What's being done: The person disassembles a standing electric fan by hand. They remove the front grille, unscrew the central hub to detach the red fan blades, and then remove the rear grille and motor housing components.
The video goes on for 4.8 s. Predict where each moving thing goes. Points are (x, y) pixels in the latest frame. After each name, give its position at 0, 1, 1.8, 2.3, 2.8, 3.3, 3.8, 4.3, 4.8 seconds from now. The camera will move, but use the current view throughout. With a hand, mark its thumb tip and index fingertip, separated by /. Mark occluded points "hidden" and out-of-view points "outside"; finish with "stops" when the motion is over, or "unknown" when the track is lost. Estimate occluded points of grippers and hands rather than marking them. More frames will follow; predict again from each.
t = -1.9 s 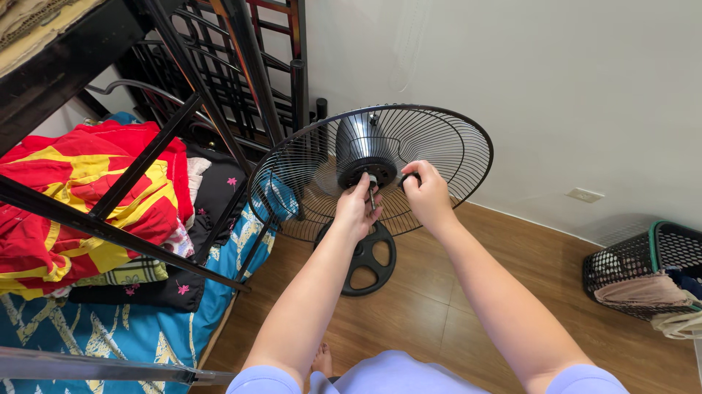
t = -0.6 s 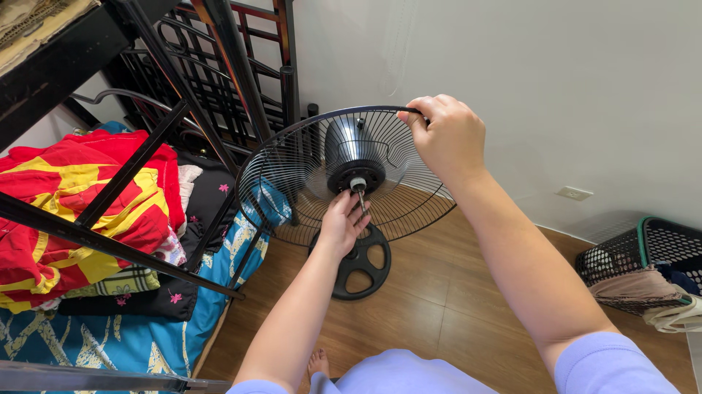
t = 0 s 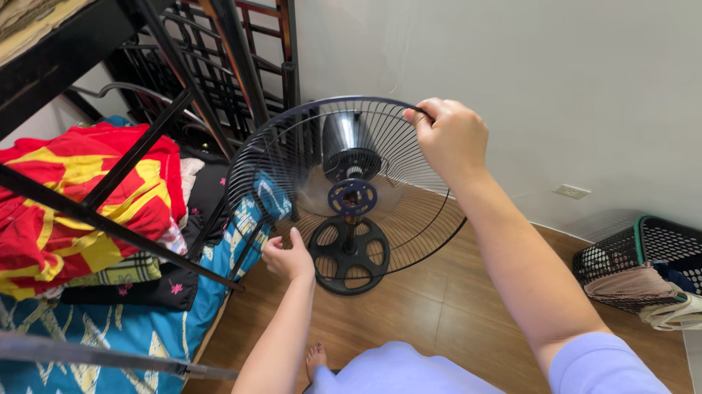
black wire rear fan grille: (349, 195) (376, 224) (327, 264) (312, 282) (302, 290) (270, 271) (25, 307) hidden hidden
black plastic locking ring: hidden (485, 160) (366, 269) (358, 303) (358, 341) (333, 332) (207, 371) outside outside
left hand: (293, 230)/(278, 240) (267, 274)/(288, 260) (227, 314)/(252, 300) (210, 323)/(240, 306) (209, 321)/(238, 306) (162, 295)/(201, 279) outside outside unknown
right hand: (409, 110)/(420, 114) (473, 124)/(480, 133) (350, 241)/(357, 235) (354, 266)/(364, 260) (385, 268)/(392, 259) (459, 251)/(495, 233) (429, 218)/(394, 198) (17, 97)/outside outside

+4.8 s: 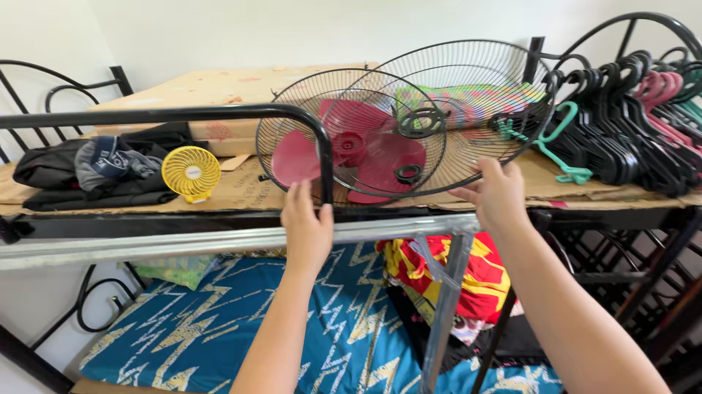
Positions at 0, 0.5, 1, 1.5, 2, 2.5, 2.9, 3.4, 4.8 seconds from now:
black wire rear fan grille: (437, 118) (367, 121) (359, 123) (359, 123) (359, 123) hidden hidden hidden hidden
black plastic locking ring: (408, 173) (357, 166) (353, 171) (353, 171) hidden hidden hidden hidden hidden
left hand: (326, 208)/(304, 181) (349, 196)/(320, 167) (351, 196)/(313, 167) (369, 199)/(341, 167) (520, 295)/(529, 273) outside outside outside outside
right hand: (484, 160)/(483, 158) (423, 157)/(414, 158) (418, 155)/(407, 168) (435, 171)/(428, 180) (566, 272)/(546, 261) outside outside outside outside

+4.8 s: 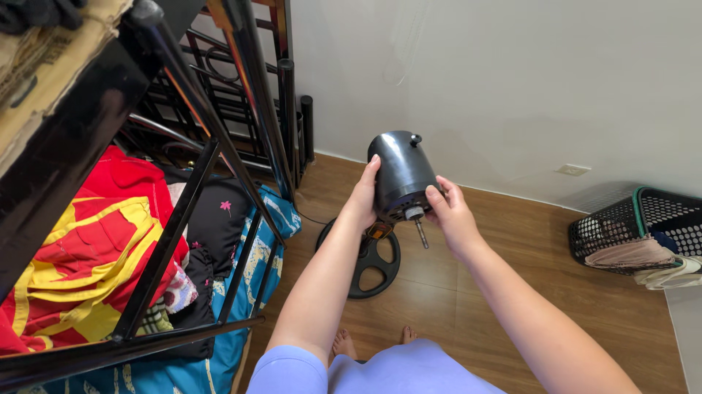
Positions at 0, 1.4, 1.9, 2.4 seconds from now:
black fan stand with motor head: (401, 184) (395, 180) (387, 171) (382, 203)
left hand: (375, 156)/(396, 164) (403, 194)/(360, 144) (392, 186)/(353, 133) (386, 221)/(342, 174)
right hand: (433, 188)/(438, 177) (410, 233)/(403, 234) (420, 245)/(409, 242) (419, 231)/(406, 230)

